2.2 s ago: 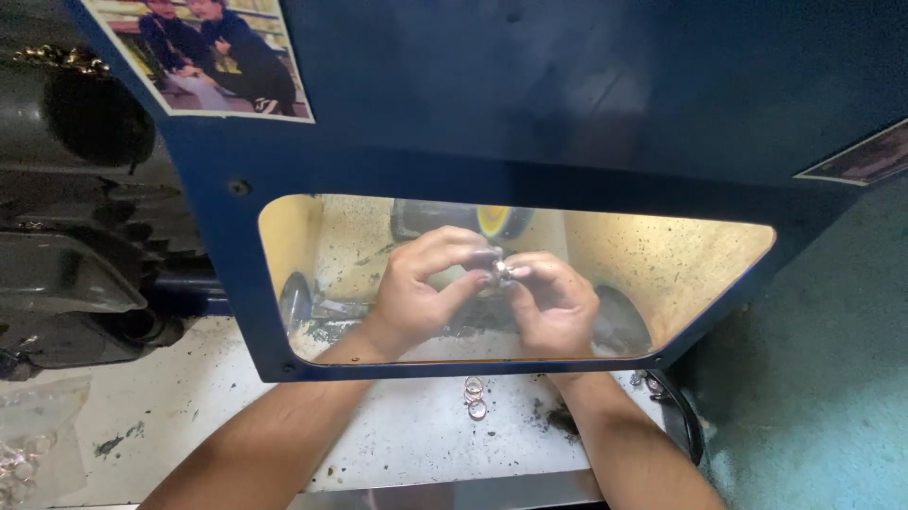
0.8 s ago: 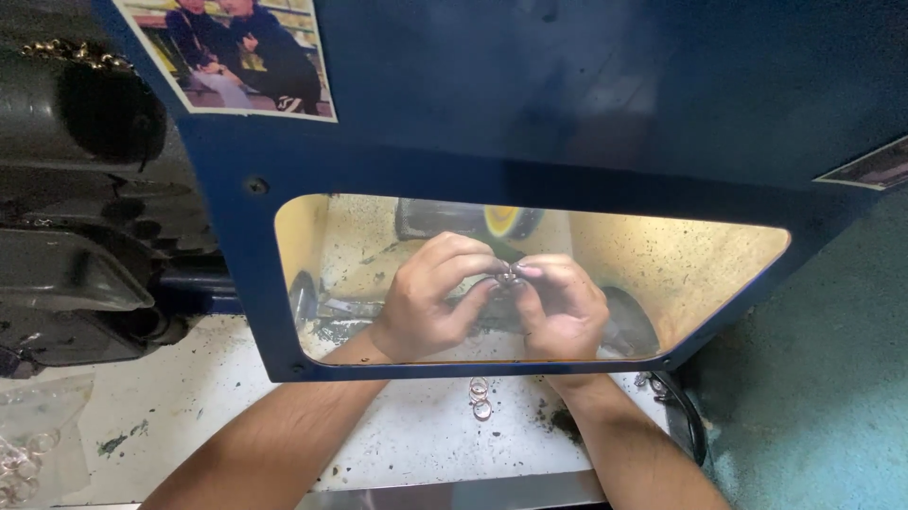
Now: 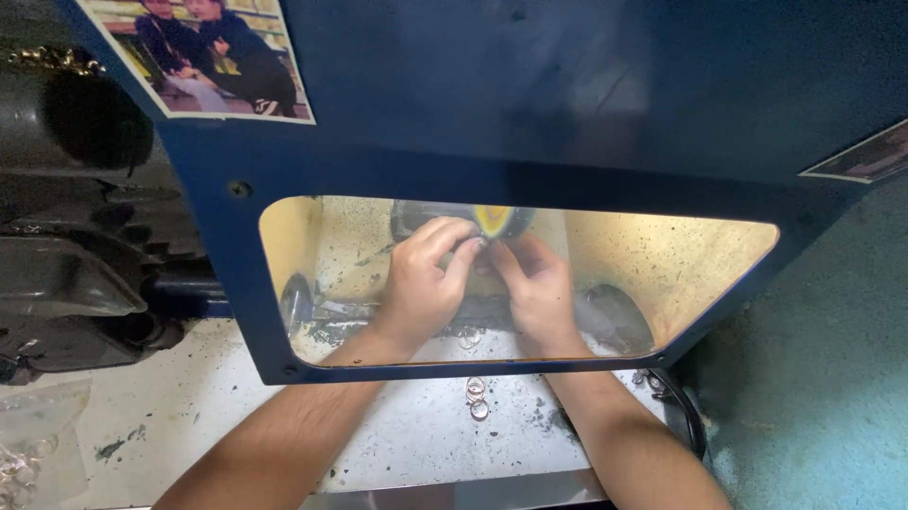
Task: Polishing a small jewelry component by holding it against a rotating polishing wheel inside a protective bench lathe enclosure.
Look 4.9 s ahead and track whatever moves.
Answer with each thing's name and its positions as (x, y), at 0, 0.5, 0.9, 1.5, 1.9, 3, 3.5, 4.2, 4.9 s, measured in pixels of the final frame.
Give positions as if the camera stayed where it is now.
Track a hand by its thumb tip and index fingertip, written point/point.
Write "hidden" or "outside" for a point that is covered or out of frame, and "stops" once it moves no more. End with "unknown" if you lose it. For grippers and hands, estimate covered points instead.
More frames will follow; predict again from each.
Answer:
small shiny metal ring: (485, 244) (497, 245) (508, 269) (484, 239) (487, 240) (499, 264) (481, 238) (492, 269) (499, 262)
left hand: (478, 235)/(486, 237) (487, 244)/(495, 240) (501, 274)/(504, 267) (476, 242)/(483, 237) (479, 241)/(486, 240) (485, 261)/(492, 256) (472, 237)/(479, 238) (480, 260)/(490, 261) (494, 266)/(498, 260)
right hand: (488, 239)/(482, 240) (495, 248)/(493, 248) (513, 267)/(513, 259) (490, 239)/(480, 241) (494, 237)/(488, 241) (506, 262)/(511, 248) (485, 244)/(481, 243) (494, 271)/(500, 263) (499, 264)/(503, 259)

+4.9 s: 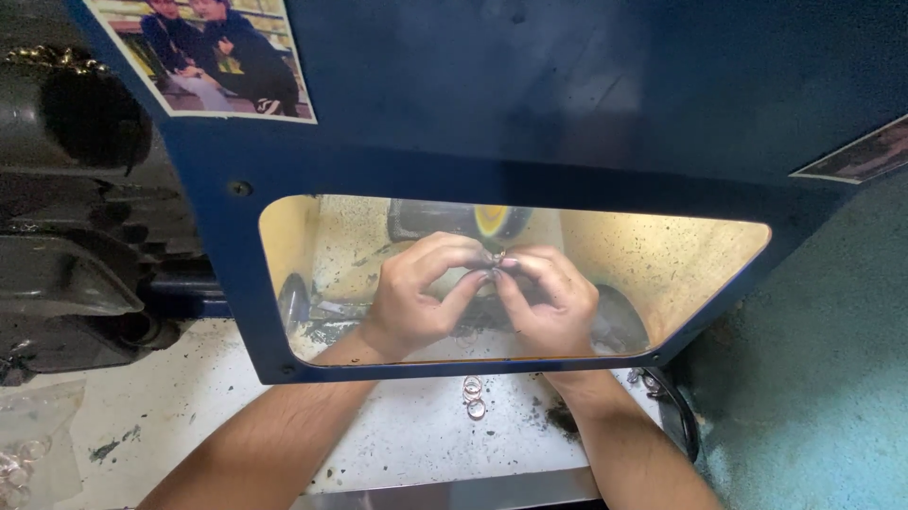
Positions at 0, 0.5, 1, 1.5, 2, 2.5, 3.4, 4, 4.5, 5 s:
small shiny metal ring: hidden hidden hidden hidden hidden hidden hidden (473, 386) (494, 252) (489, 250)
left hand: (490, 268)/(493, 262) (488, 269)/(492, 264) (492, 259)/(496, 253) (485, 256)/(493, 250) (483, 254)/(493, 250) (487, 255)/(495, 251) (462, 239)/(467, 253) (455, 237)/(461, 253) (489, 264)/(483, 250) (481, 257)/(483, 256)
right hand: (494, 266)/(498, 261) (496, 266)/(498, 261) (501, 253)/(501, 249) (496, 254)/(500, 246) (493, 258)/(497, 246) (493, 257)/(498, 248) (485, 337)/(476, 333) (473, 404)/(455, 374) (493, 251)/(492, 240) (484, 259)/(480, 245)

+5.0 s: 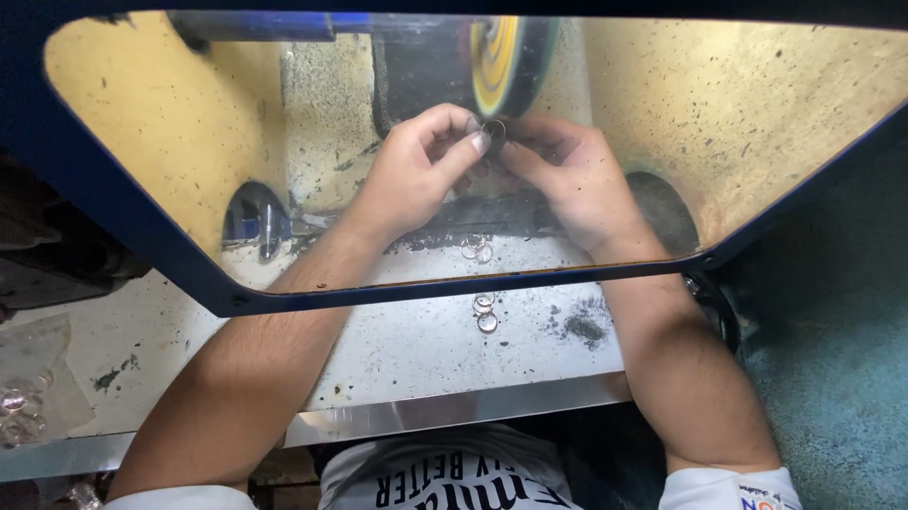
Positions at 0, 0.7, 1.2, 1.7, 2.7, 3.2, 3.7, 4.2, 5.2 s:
small shiny metal ring: (492, 135) (490, 122) (491, 137) (491, 124) (466, 116) (492, 124) (478, 112) (495, 132) (478, 114)
left hand: (483, 144)/(486, 144) (488, 123)/(495, 118) (491, 148)/(486, 135) (490, 132)/(482, 140) (471, 129)/(468, 135) (491, 124)/(496, 124) (482, 126)/(483, 124) (486, 135)/(487, 131) (489, 127)/(484, 125)
right hand: (486, 146)/(482, 128) (503, 121)/(496, 124) (507, 133)/(509, 128) (506, 124)/(502, 128) (487, 182)/(491, 163) (500, 125)/(495, 120) (491, 124)/(485, 124) (495, 134)/(489, 125) (489, 123)/(487, 126)

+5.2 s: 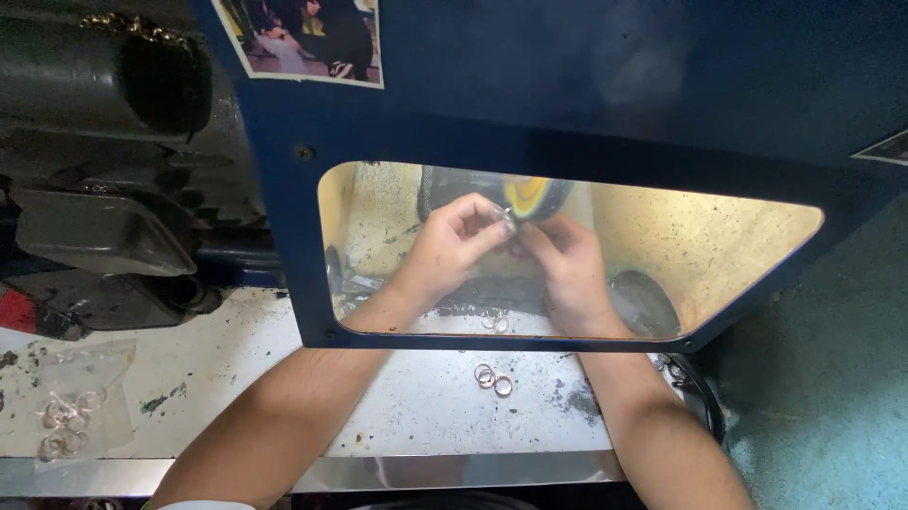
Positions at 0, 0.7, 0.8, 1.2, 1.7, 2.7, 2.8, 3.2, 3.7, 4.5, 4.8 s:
small shiny metal ring: (511, 217) (519, 224) (512, 214) (512, 215) (524, 238) (510, 212) (511, 221) (522, 241) (522, 228) (510, 217) (519, 235)
left hand: (519, 227)/(515, 225) (516, 224)/(519, 223) (512, 220)/(517, 220) (515, 221)/(518, 222) (516, 243)/(514, 239) (508, 220)/(512, 221) (511, 227)/(510, 227) (520, 246)/(513, 243) (515, 227)/(522, 228) (508, 219)/(508, 220) (516, 237)/(509, 230)
right hand: (518, 224)/(516, 226) (522, 227)/(518, 227) (517, 222)/(513, 225) (516, 222)/(514, 228) (528, 240)/(531, 230) (517, 219)/(515, 216) (518, 230)/(516, 222) (526, 242)/(525, 232) (521, 228)/(515, 222) (515, 218)/(512, 224) (526, 239)/(528, 230)

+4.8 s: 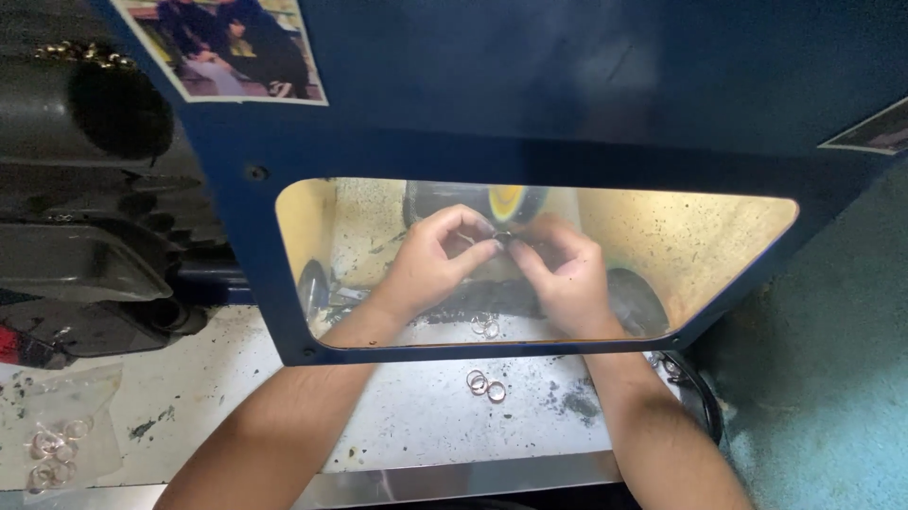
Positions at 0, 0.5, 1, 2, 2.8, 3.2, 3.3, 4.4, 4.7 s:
small shiny metal ring: (502, 238) (506, 229) (495, 221) (506, 229) (491, 221) (503, 242) (502, 241) (506, 256) (506, 259)
left hand: (498, 240)/(491, 233) (499, 227)/(505, 225) (495, 226)/(500, 225) (497, 234)/(495, 233) (489, 227)/(488, 227) (497, 243)/(498, 241) (496, 240)/(498, 240) (494, 257)/(502, 260) (501, 265)/(503, 250)
right hand: (509, 241)/(511, 232) (509, 228)/(503, 231) (499, 225)/(491, 224) (509, 231)/(502, 230) (501, 227)/(494, 234) (505, 242)/(503, 236) (503, 240)/(500, 235) (515, 256)/(511, 250) (517, 257)/(505, 254)

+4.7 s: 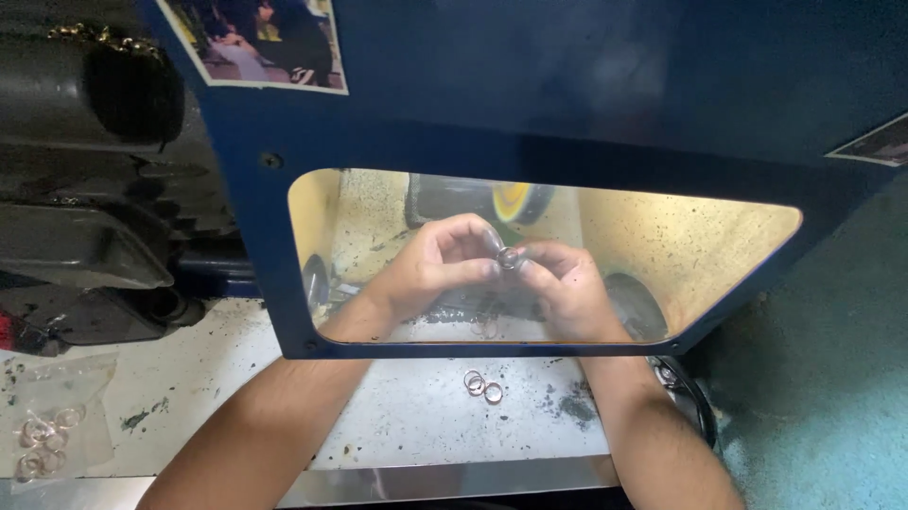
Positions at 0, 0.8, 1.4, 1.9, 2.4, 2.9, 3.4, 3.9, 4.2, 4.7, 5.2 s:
small shiny metal ring: (509, 259) (491, 237) (475, 219) (465, 213) (465, 213) (467, 216) (481, 228) (491, 244) (496, 245) (504, 239) (501, 224)
green polishing compound bar: hidden hidden (497, 248) (492, 242) (500, 265) (511, 266) (495, 256) hidden hidden hidden hidden
left hand: (505, 265)/(507, 250) (493, 233)/(495, 225) (475, 218)/(480, 199) (466, 213)/(462, 194) (466, 216)/(460, 194) (471, 214)/(460, 195) (483, 227)/(477, 211) (495, 238)/(489, 224) (493, 239)/(498, 228) (498, 236)/(502, 239) (504, 228)/(507, 228)
right hand: (520, 258)/(508, 255) (503, 239)/(501, 225) (498, 265)/(502, 225) (478, 266)/(489, 222) (500, 246)/(485, 233) (512, 235)/(515, 215) (487, 261)/(497, 244) (485, 251)/(490, 242) (481, 245)/(492, 245) (508, 242)/(503, 234) (512, 223)/(503, 229)

